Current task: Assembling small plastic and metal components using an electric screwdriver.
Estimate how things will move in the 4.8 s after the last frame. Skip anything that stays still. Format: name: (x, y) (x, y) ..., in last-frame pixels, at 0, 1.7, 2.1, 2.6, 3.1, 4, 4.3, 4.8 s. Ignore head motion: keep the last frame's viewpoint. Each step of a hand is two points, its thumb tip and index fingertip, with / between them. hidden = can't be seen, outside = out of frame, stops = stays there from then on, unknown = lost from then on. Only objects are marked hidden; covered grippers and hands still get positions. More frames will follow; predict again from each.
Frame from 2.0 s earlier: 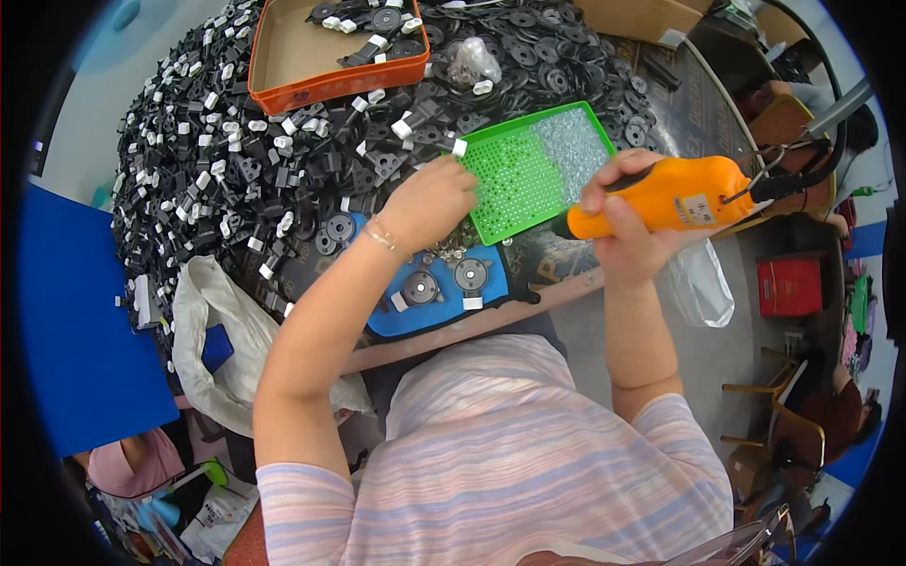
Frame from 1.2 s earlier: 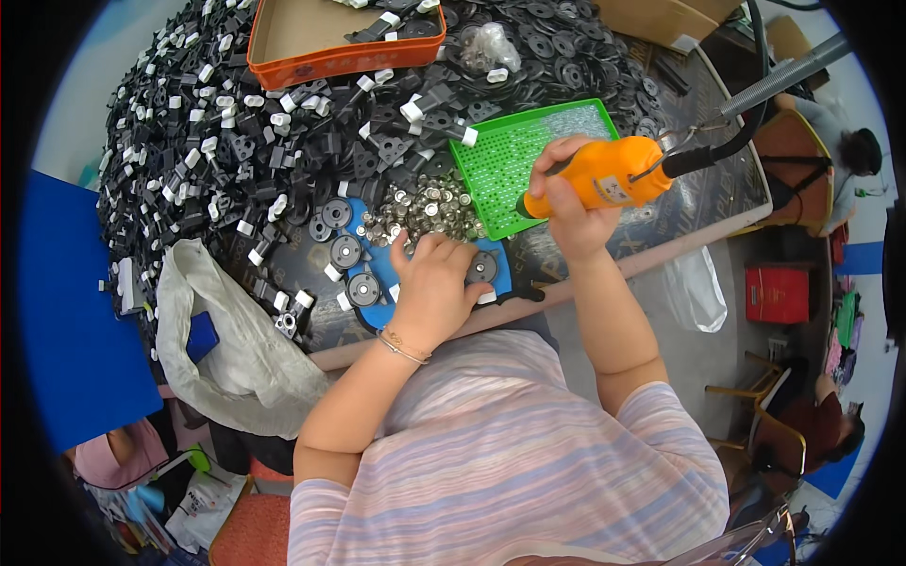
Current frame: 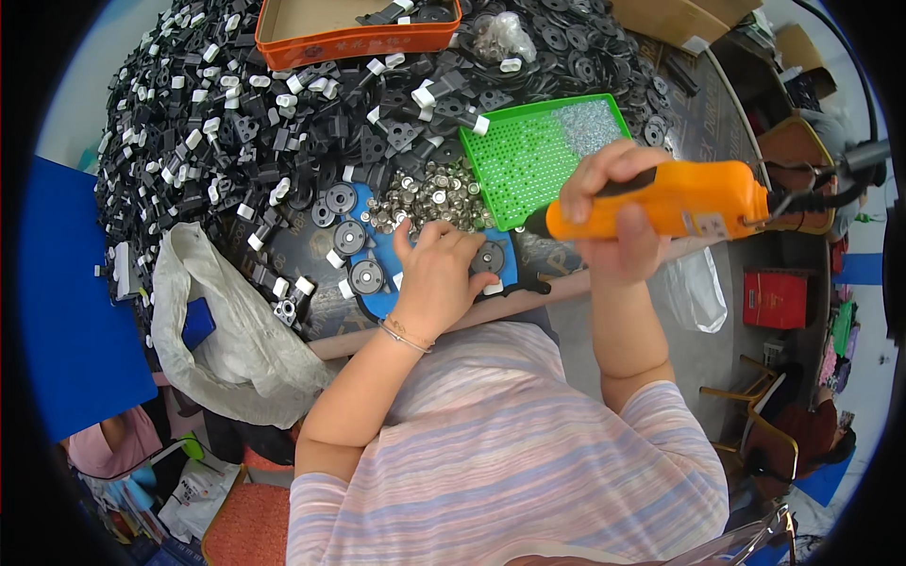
orange electric screwdriver: (657, 201) (604, 164) (593, 168) (611, 235) (580, 234) (615, 178) (612, 183) (623, 242)
right hand: (620, 214)/(621, 171) (543, 174)/(553, 142) (534, 176)/(546, 145) (537, 266)/(534, 211) (492, 260)/(497, 221) (555, 190)/(563, 157) (555, 194)/(560, 164) (566, 272)/(558, 221)

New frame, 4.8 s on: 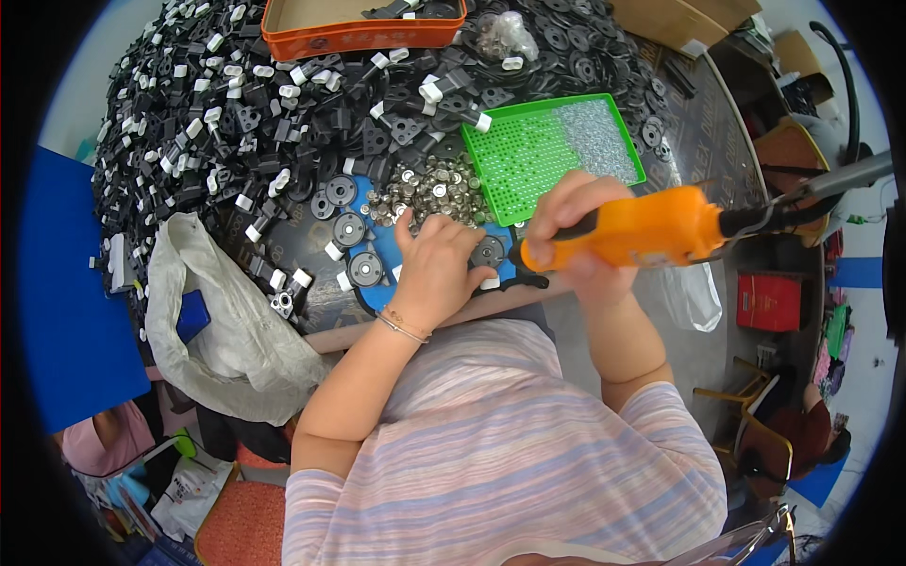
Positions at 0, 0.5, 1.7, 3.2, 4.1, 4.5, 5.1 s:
orange electric screwdriver: (626, 232) (596, 246) (617, 158) (571, 182) (601, 134) (622, 149) (559, 241)
black disc assembly with white tab: hidden hidden (429, 262) (433, 260) (448, 261) stops
right hand: (570, 261)/(562, 212) (511, 289)/(513, 242) (570, 161)/(580, 137) (480, 235)/(477, 183) (546, 129)/(565, 107) (578, 146)/(589, 119) (477, 280)/(482, 231)

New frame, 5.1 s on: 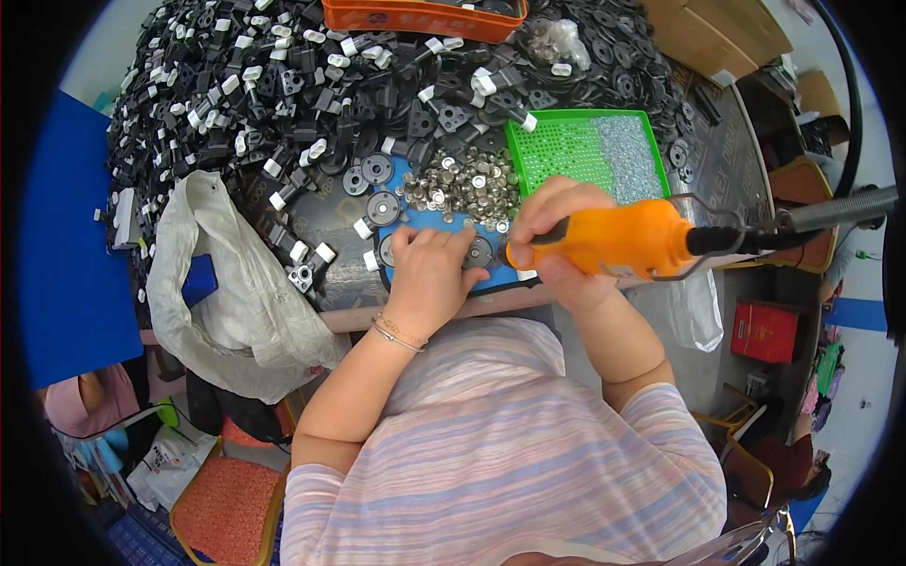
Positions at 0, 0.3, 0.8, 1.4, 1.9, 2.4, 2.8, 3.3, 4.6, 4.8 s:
orange electric screwdriver: (609, 241) (595, 247) (657, 223) (648, 157) (638, 154) (601, 238) (573, 246) (669, 172) (562, 173) (484, 178)
right hand: (529, 268)/(536, 223) (511, 277)/(513, 233) (636, 272)/(604, 213) (604, 150)/(619, 129) (592, 148)/(609, 129) (524, 277)/(522, 224) (485, 282)/(486, 238) (626, 183)/(621, 145) (502, 200)/(499, 151) (404, 225)/(409, 178)

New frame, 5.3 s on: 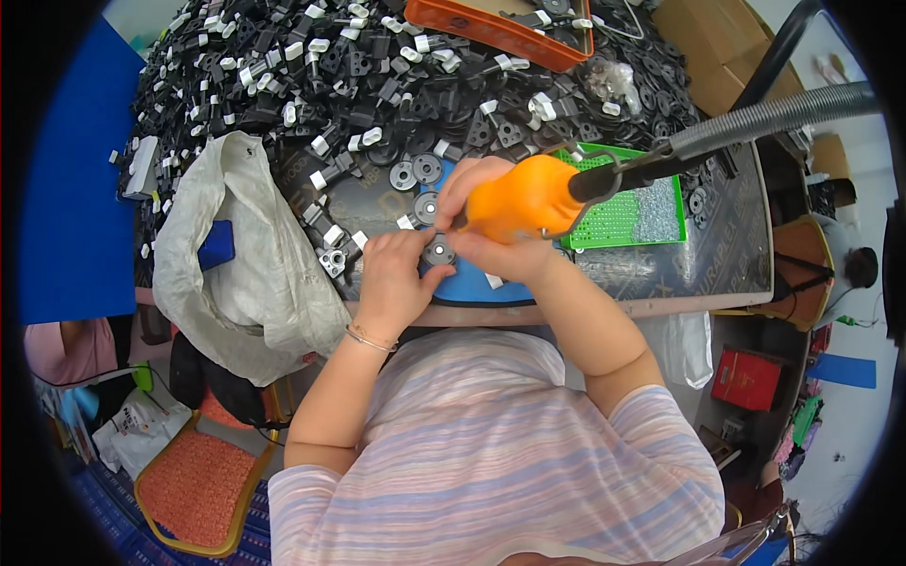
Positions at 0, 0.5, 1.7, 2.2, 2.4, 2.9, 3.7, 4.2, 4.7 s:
orange electric screwdriver: (524, 201) (687, 194) (634, 239) (621, 244) (627, 246) (631, 254) (591, 252) (665, 234) (673, 184)
black disc assembly with white tab: (439, 250) (464, 260) (472, 257) (473, 257) (476, 258) (475, 257) (472, 256) stops
left hand: (450, 272)/(431, 235) (472, 282)/(452, 246) (481, 279)/(463, 242) (483, 281)/(469, 244) (482, 278)/(477, 250) (484, 273)/(476, 266) (480, 279)/(467, 242) stops
right hand: (444, 244)/(454, 204) (655, 183)/(667, 166) (578, 262)/(576, 218) (549, 270)/(551, 227) (571, 273)/(563, 231) (577, 278)/(570, 231) (505, 270)/(516, 237) (614, 265)/(602, 210) (636, 168)/(654, 156)

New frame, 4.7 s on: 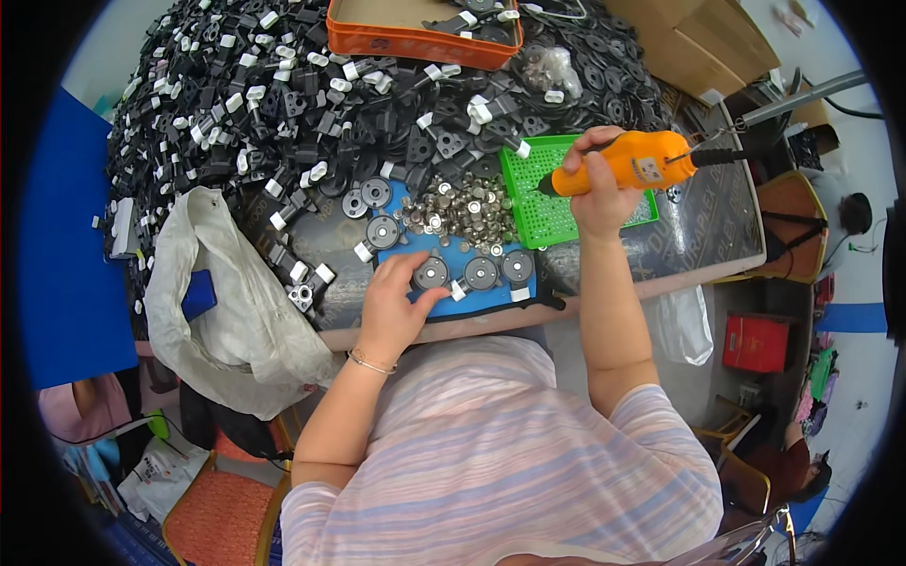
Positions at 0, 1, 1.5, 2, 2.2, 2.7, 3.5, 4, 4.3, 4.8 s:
orange electric screwdriver: (626, 164) (515, 246) (508, 231) (509, 232) (502, 246) (552, 241) (636, 174) (633, 172) (620, 185) (500, 196)
black disc assembly with white tab: (430, 273) (431, 272) (431, 271) (433, 272) (429, 274) (436, 272) (447, 282) stops
black disc assembly with white tab: (382, 232) (382, 232) (382, 232) (382, 232) (382, 232) (382, 232) (396, 243) (416, 255) stops
left hand: (447, 293)/(425, 257) (447, 291)/(427, 255) (449, 292)/(430, 255) (448, 292)/(430, 255) (447, 289)/(430, 256) (450, 292)/(430, 257) (387, 265)/(375, 246) (401, 277)/(393, 245) (427, 272)/(411, 235) (431, 273)/(414, 237)
right hand: (582, 155)/(601, 139) (434, 287)/(439, 242) (444, 266)/(443, 228) (448, 261)/(447, 226) (422, 277)/(430, 242) (477, 297)/(465, 246) (592, 162)/(612, 145) (592, 161)/(610, 145) (576, 187)/(585, 154) (425, 223)/(436, 188)

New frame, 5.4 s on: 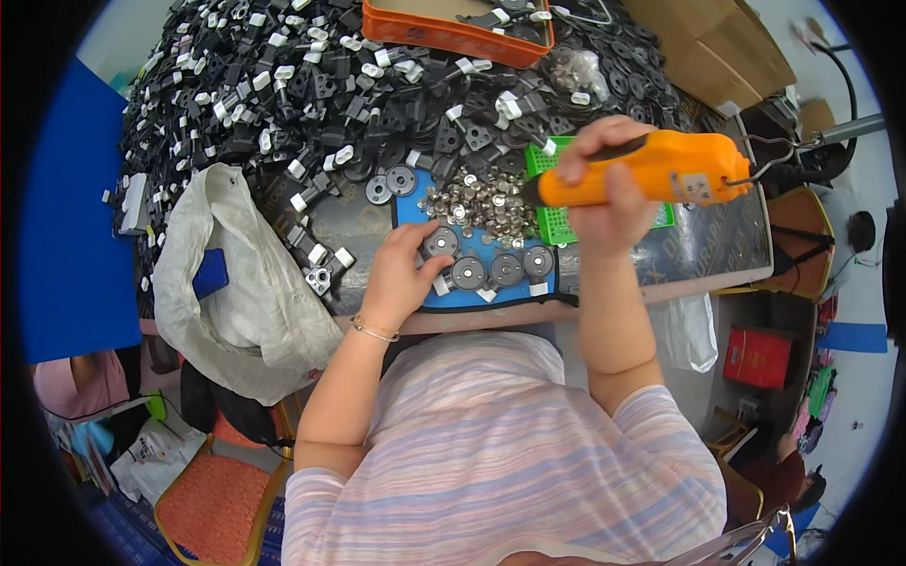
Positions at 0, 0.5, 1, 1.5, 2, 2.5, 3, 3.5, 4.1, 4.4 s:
orange electric screwdriver: (648, 170) (656, 179) (657, 180) (571, 215) (535, 202) (663, 178) (650, 173) (657, 172) (519, 191) (504, 199)
right hand: (602, 169)/(613, 138) (616, 164)/(634, 150) (615, 165)/(634, 151) (494, 232)/(504, 197) (463, 234)/(471, 198) (630, 166)/(642, 149) (609, 163)/(623, 147) (620, 163)/(633, 145) (446, 226)/(448, 189) (431, 237)/(439, 202)

